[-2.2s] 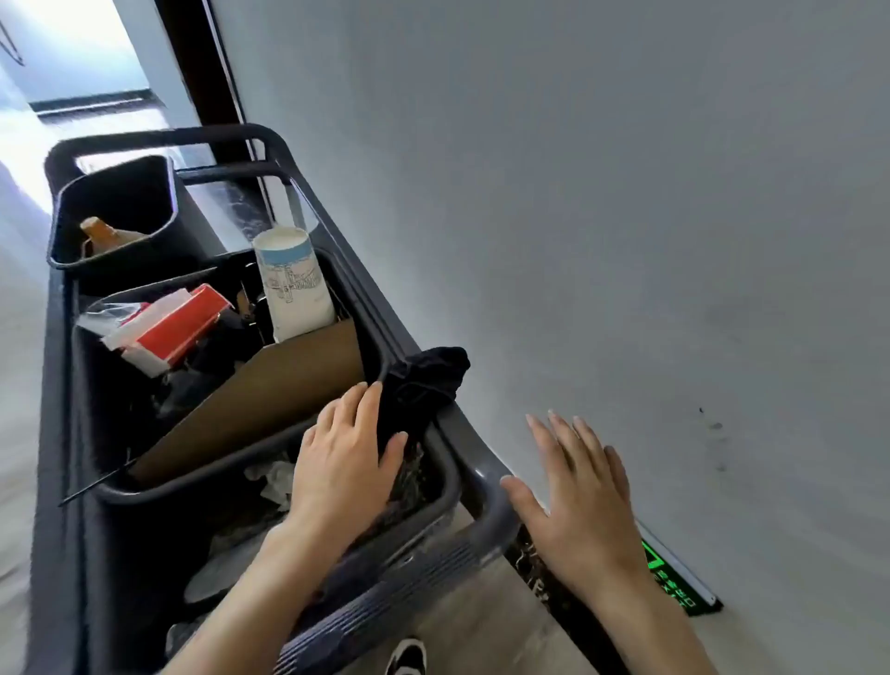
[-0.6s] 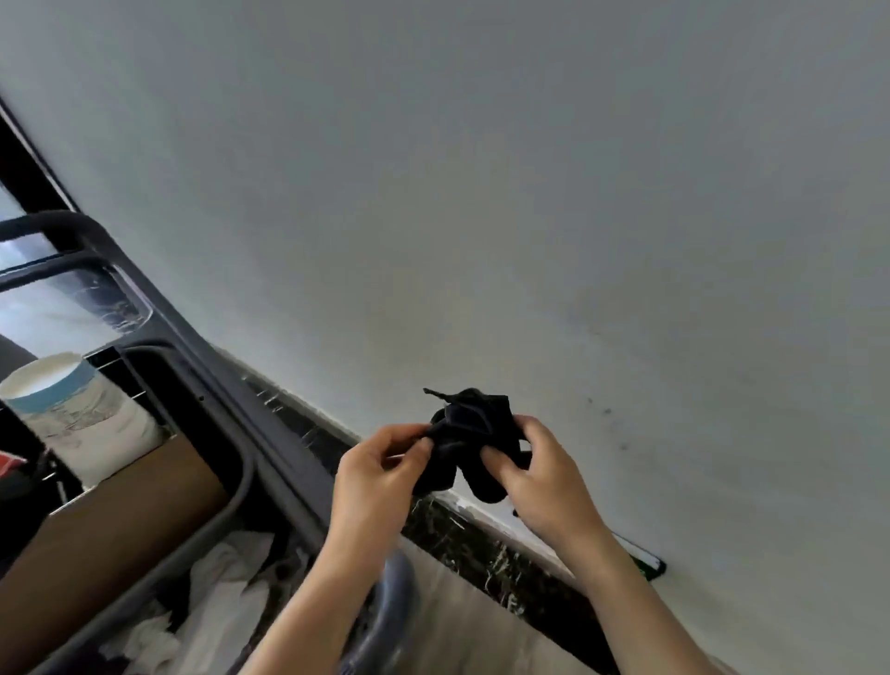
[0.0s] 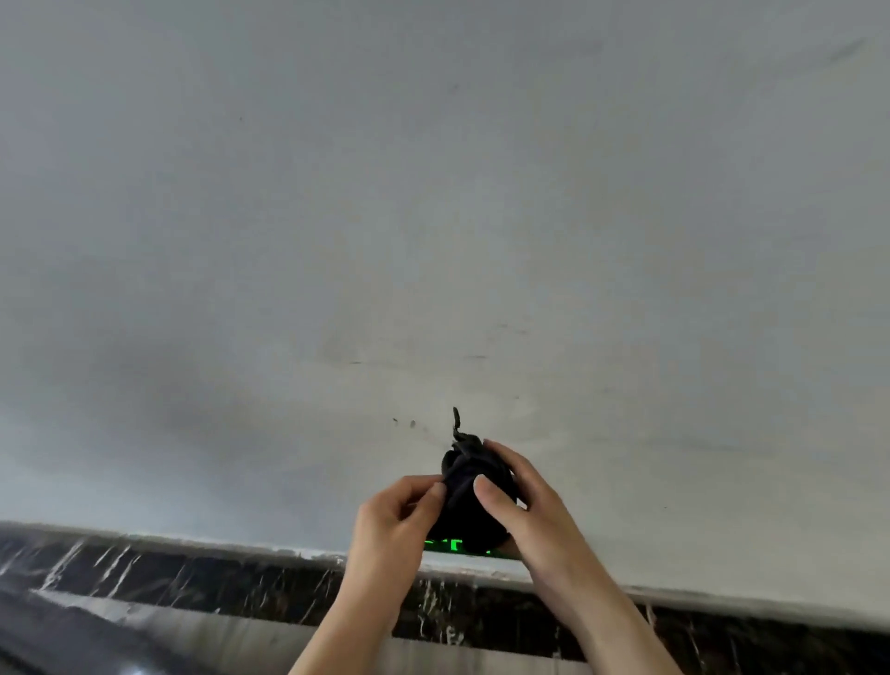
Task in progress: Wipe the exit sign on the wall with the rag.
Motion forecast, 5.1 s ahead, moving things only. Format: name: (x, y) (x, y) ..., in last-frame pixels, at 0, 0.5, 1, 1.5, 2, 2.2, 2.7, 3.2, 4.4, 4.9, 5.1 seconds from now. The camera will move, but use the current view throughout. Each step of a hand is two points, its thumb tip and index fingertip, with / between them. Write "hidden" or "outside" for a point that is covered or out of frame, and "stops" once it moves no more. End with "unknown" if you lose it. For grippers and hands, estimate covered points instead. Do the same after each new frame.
black cloth rag: (473, 493) (498, 516) (496, 526) (498, 557) (483, 555) (464, 538) (422, 517) (426, 519) (493, 535) (507, 554) (517, 587)
left hand: (438, 490)/(454, 485) (472, 520)/(489, 509) (456, 494)/(465, 489) (451, 460)/(454, 441) (457, 449)/(463, 432) stops
right hand: (473, 482)/(477, 443) (488, 511)/(489, 484) (496, 523)/(500, 505) (499, 559)/(504, 536) (480, 552)/(488, 535) (460, 545)/(465, 525) (420, 547)/(418, 520) (422, 556)/(420, 525) (492, 549)/(496, 526) (509, 561)/(515, 542) (519, 587)/(522, 575)

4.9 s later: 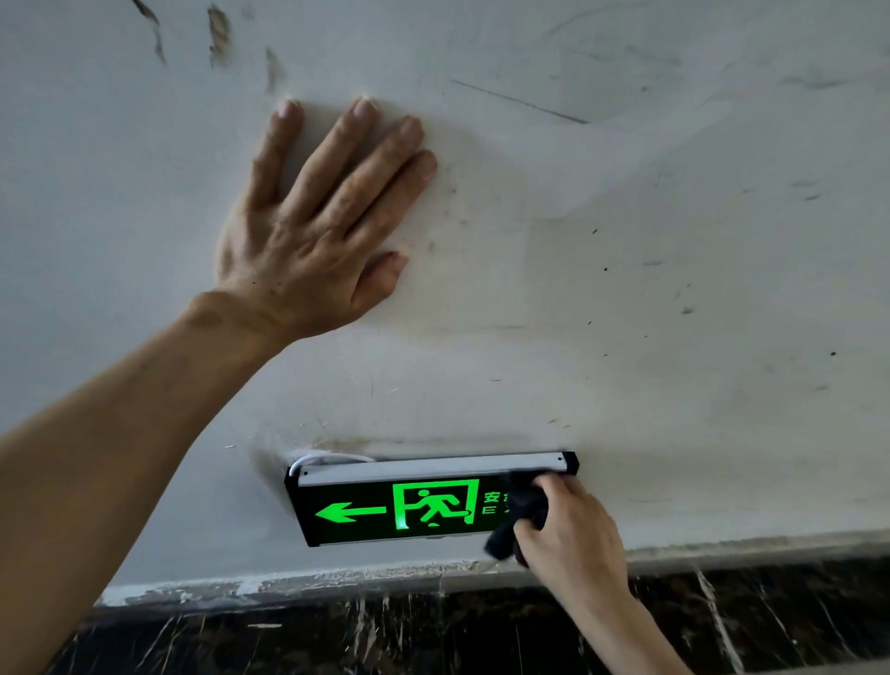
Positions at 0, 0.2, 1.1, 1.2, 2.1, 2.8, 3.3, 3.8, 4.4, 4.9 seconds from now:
black cloth rag: (517, 512) (549, 578) (581, 474) (581, 475) (563, 521) (547, 590) (520, 562) (447, 568) (376, 576) (316, 587)
left hand: (396, 227)/(407, 130) (399, 230)/(410, 133) (398, 228)/(406, 132) (399, 230)/(408, 134) (396, 227)/(404, 131) (392, 225)/(396, 133) (393, 228)/(397, 133) (393, 227)/(401, 136) (394, 227)/(406, 141) (395, 231)/(410, 152)
right hand: (522, 526)/(527, 487) (552, 577)/(553, 549) (582, 486)/(585, 445) (586, 485)/(582, 449) (569, 522)/(556, 491) (556, 585)/(553, 574) (532, 550)/(533, 528) (451, 562)/(457, 536) (377, 573)/(381, 546) (317, 580)/(324, 550)

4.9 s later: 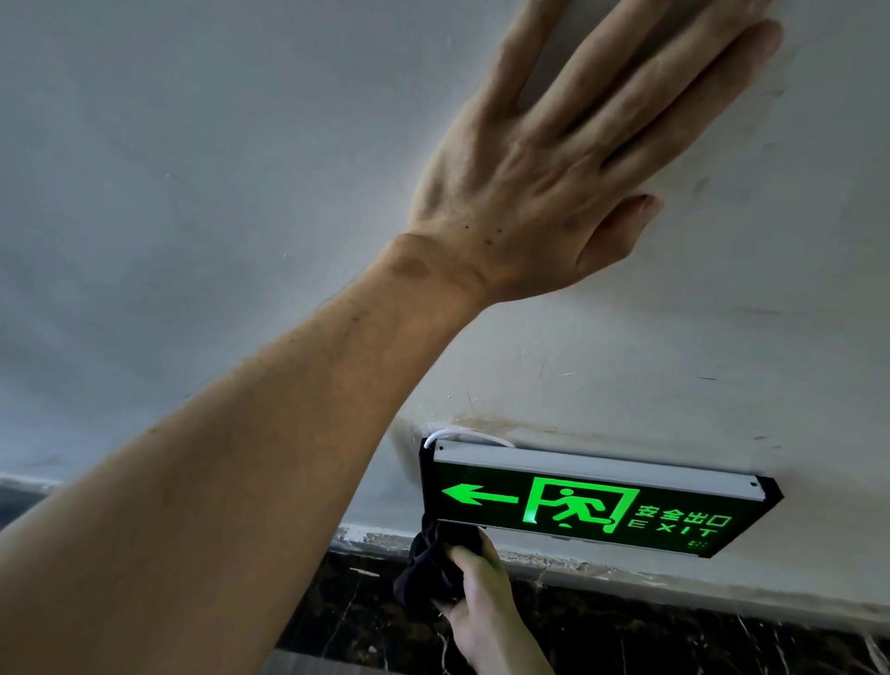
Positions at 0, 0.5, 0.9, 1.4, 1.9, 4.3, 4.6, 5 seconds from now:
black cloth rag: (435, 564) (389, 585) (492, 594) (745, 571) (705, 529) (430, 526) (482, 534) (575, 546)
left hand: (641, 164)/(698, 38) (641, 165)/(698, 49) (635, 159)/(707, 9) (635, 155)/outside (639, 156)/outside (637, 166)/(684, 52) (640, 166)/(690, 36) (638, 155)/(688, 14)
right hand: (436, 556)/(443, 527) (384, 591)/(393, 549) (488, 603)/(501, 566) (728, 557)/(793, 553) (685, 516)/(724, 501) (435, 521)/(460, 509) (488, 522)/(514, 517) (582, 535)/(610, 528)

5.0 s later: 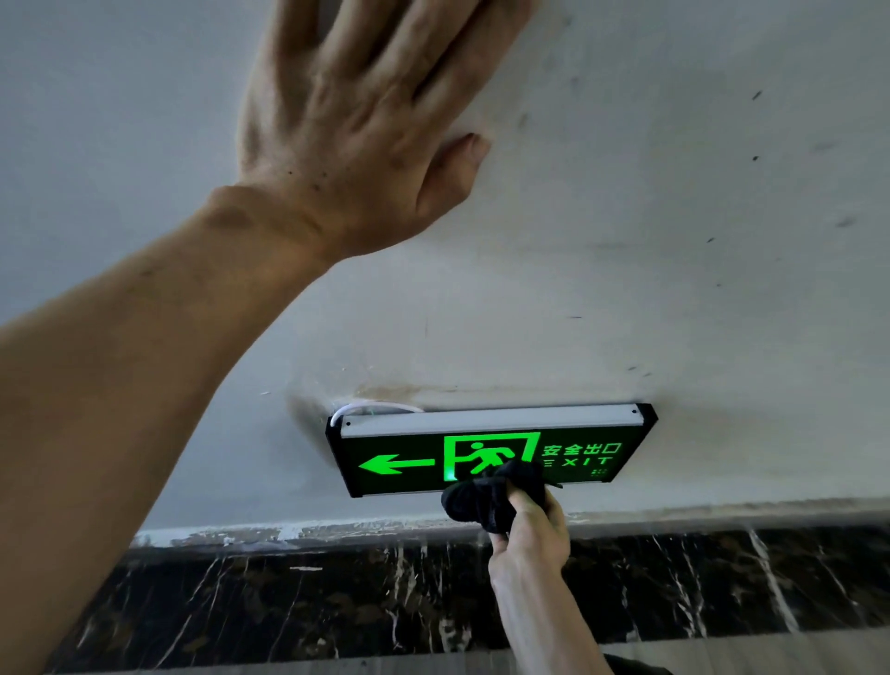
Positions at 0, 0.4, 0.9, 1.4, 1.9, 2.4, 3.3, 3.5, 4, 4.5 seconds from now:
black cloth rag: (494, 497) (555, 496) (593, 485) (505, 469) (386, 485) (340, 532) (566, 529) (544, 544) (438, 551) (330, 516)
left hand: (465, 96)/outside (462, 96)/outside (464, 97)/outside (463, 101)/outside (464, 104)/outside (463, 99)/outside (483, 470)/(523, 443) (470, 490)/(512, 477) (418, 524)/(451, 498) (316, 528)/(327, 483)
right hand: (499, 485)/(524, 474) (564, 481)/(586, 472) (597, 471)/(624, 457) (492, 467)/(511, 456) (373, 480)/(384, 466) (329, 531)/(341, 498) (572, 528)/(579, 489) (538, 539)/(540, 493) (470, 450)/(457, 392) (453, 248)/(466, 135)

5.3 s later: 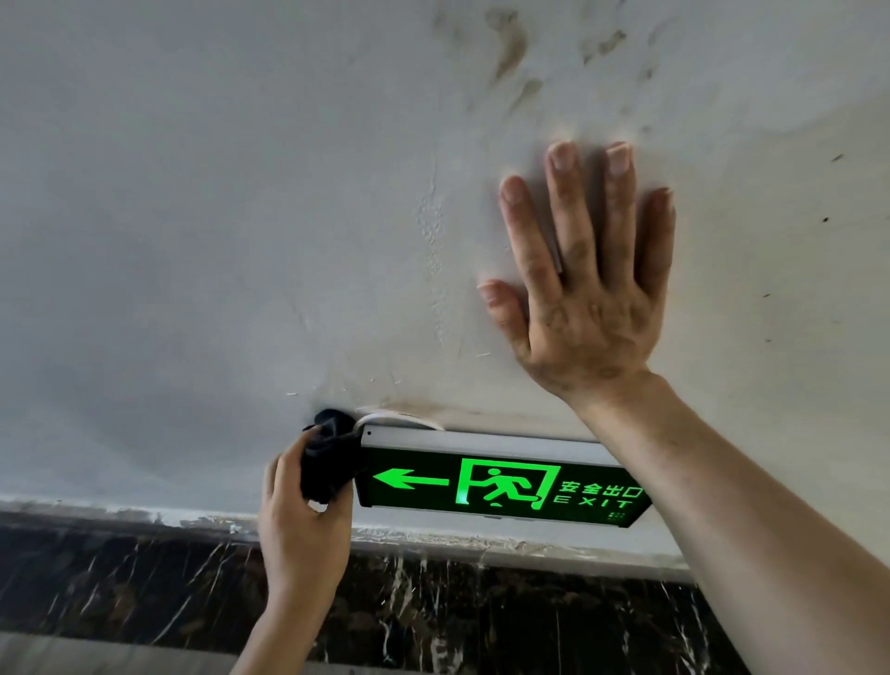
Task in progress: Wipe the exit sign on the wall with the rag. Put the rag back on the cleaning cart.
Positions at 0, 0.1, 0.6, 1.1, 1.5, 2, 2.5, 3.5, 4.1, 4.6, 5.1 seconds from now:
black cloth rag: (330, 455) (334, 465) (349, 497) (347, 567) (388, 586) (497, 578) outside hidden hidden hidden hidden
left hand: (350, 482)/(319, 437) (350, 488)/(328, 445) (355, 523)/(346, 484) (341, 572)/(337, 528) (375, 575)/(385, 532) (488, 563)/(493, 495) (733, 426)/(687, 251) unknown
right hand: (488, 272)/(513, 167) (488, 270)/(515, 169) (485, 268)/(515, 167) (491, 265)/(523, 160) (509, 282)/(545, 172) (550, 556)/(552, 447) outside unknown

